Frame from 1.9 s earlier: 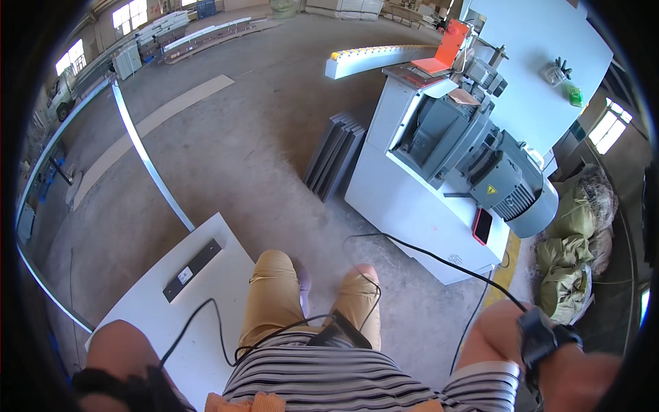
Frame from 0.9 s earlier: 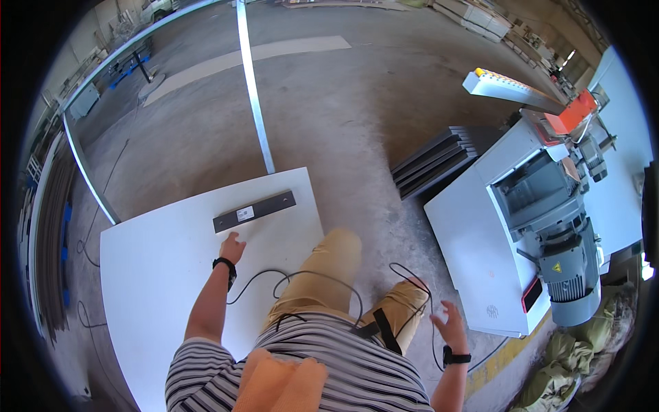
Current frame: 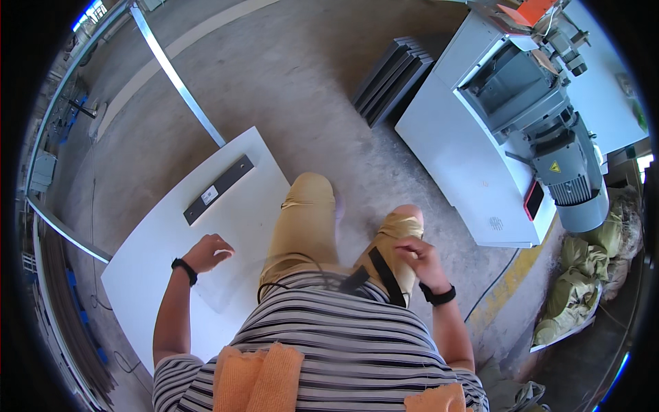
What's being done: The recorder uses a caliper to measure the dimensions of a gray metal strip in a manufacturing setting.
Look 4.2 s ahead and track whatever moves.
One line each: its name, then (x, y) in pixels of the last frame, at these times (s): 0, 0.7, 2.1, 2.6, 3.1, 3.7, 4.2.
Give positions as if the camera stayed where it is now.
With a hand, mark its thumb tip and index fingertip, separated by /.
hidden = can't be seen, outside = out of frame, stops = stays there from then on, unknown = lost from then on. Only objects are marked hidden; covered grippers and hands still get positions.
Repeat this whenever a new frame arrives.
long gray strip with drilled holes: hidden hidden hidden hidden (563, 14) (563, 14) (543, 13)
left hand: (230, 250)/(236, 245) (321, 288)/(335, 284) (277, 280)/(287, 270) unknown
right hand: (402, 252)/(397, 245) (341, 276)/(334, 270) (354, 211)/(349, 208) (364, 185)/(360, 188) (407, 123)/(402, 128) (511, 43)/(498, 45) (492, 27)/(485, 31)

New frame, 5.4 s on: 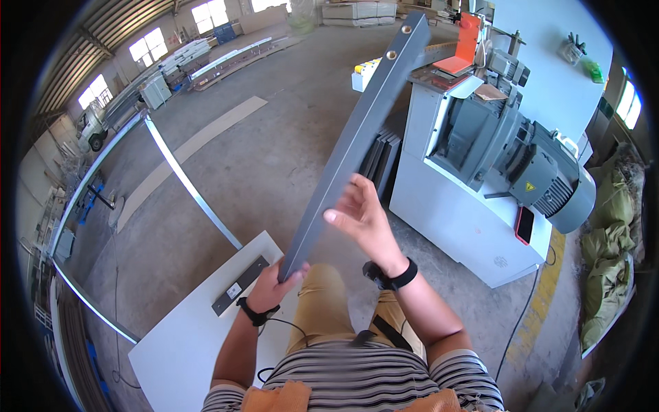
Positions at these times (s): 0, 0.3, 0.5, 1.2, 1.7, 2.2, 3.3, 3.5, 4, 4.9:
long gray strip with drilled holes: (348, 152) (369, 181) (380, 178) (329, 266) (335, 279) (345, 294) (342, 298) stops
silver vernier caliper: (497, 195) (497, 195) (497, 195) (497, 195) (506, 197) (503, 215) (438, 291) (443, 290) stops
left hand: (300, 276)/(303, 259) (311, 296)/(322, 298) (312, 292)/(319, 284) (285, 291)/(279, 281) (300, 297)/(298, 288) (316, 298)/(317, 286) (405, 291)/(402, 292) (396, 305)/(395, 294) (402, 304)/(403, 298) (402, 298)/(402, 297)
right hand: (330, 205)/(346, 181) (334, 216)/(341, 205) (339, 220)/(345, 218) (480, 197)/(491, 192) (499, 210)/(500, 207) (497, 231)/(497, 228) (432, 298)/(447, 298) (441, 297)/(450, 297) (448, 309)/(452, 299) (451, 305)/(452, 292)

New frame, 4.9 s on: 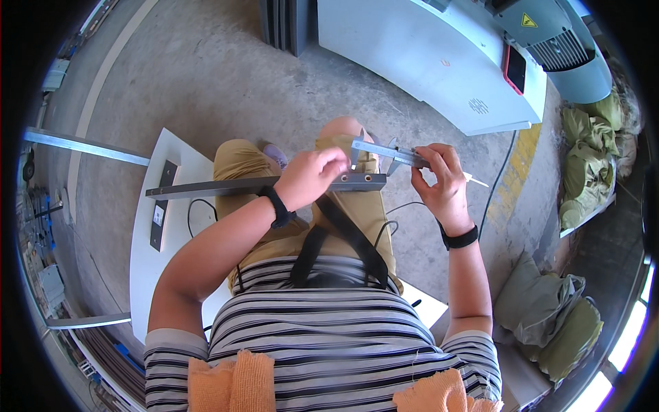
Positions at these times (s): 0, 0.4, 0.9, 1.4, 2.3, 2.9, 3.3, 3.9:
silver vernier caliper: (408, 158) (404, 156) (402, 155) (402, 154) (398, 153) (397, 151) (396, 151) (397, 156)
left hand: (343, 163)/(344, 161) (346, 161)/(342, 162) (343, 159)/(335, 161) (344, 161)/(337, 162) (340, 159)/(332, 162) stops
right hand: (419, 170)/(419, 151) (420, 167)/(416, 148) (427, 163)/(421, 146) (424, 163)/(419, 144) (409, 161)/(407, 143) (407, 159)/(406, 141) unknown

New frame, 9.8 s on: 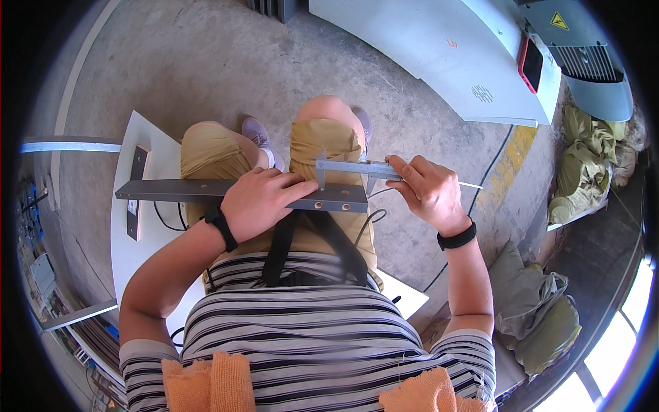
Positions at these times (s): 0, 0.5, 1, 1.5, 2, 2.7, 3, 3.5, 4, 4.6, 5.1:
silver vernier caliper: (379, 169) (378, 168) (378, 167) (391, 155) (386, 158) (386, 157) (383, 155) (380, 159) (390, 158) stops
left hand: (290, 203)/(314, 181) (295, 204)/(312, 182) (308, 211)/(312, 181) (312, 170)/(313, 153) (319, 162)/(310, 158) (319, 160)/(310, 158) (318, 157)/(309, 157) (324, 162)/(316, 160) (320, 159)/(311, 160) stops

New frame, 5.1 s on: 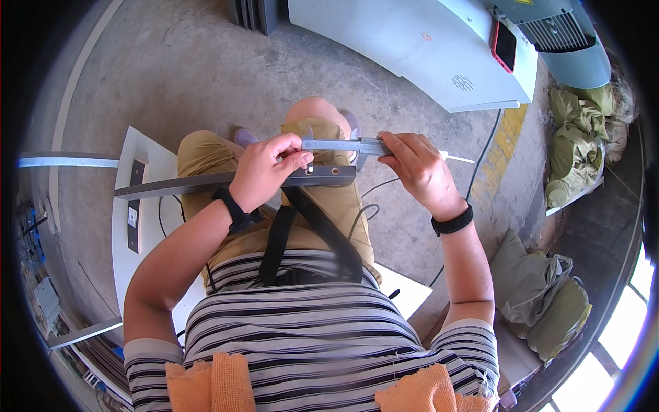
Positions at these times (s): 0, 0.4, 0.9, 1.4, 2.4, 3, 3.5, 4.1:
long gray strip with drilled holes: (231, 179) (215, 183) (205, 188) (184, 169) (180, 147) (185, 155) (166, 154) (174, 152)
silver vernier caliper: (369, 146) (393, 140) (321, 169) (303, 141) (298, 76) (148, 152) (143, 140) (139, 145)
left hand: (306, 153)/(296, 154) (262, 188)/(259, 160) (218, 186)/(215, 178) (151, 191)/(137, 184) (153, 171)/(141, 159) (149, 184)/(135, 162) (144, 182)/(134, 156) (145, 181)/(132, 158)
right hand: (386, 157)/(385, 133) (400, 157)/(402, 141) (333, 169)/(327, 151) (318, 140)/(312, 131) (303, 105)/(314, 83) (161, 147)/(149, 135) (157, 137)/(143, 125) (154, 141)/(140, 129)

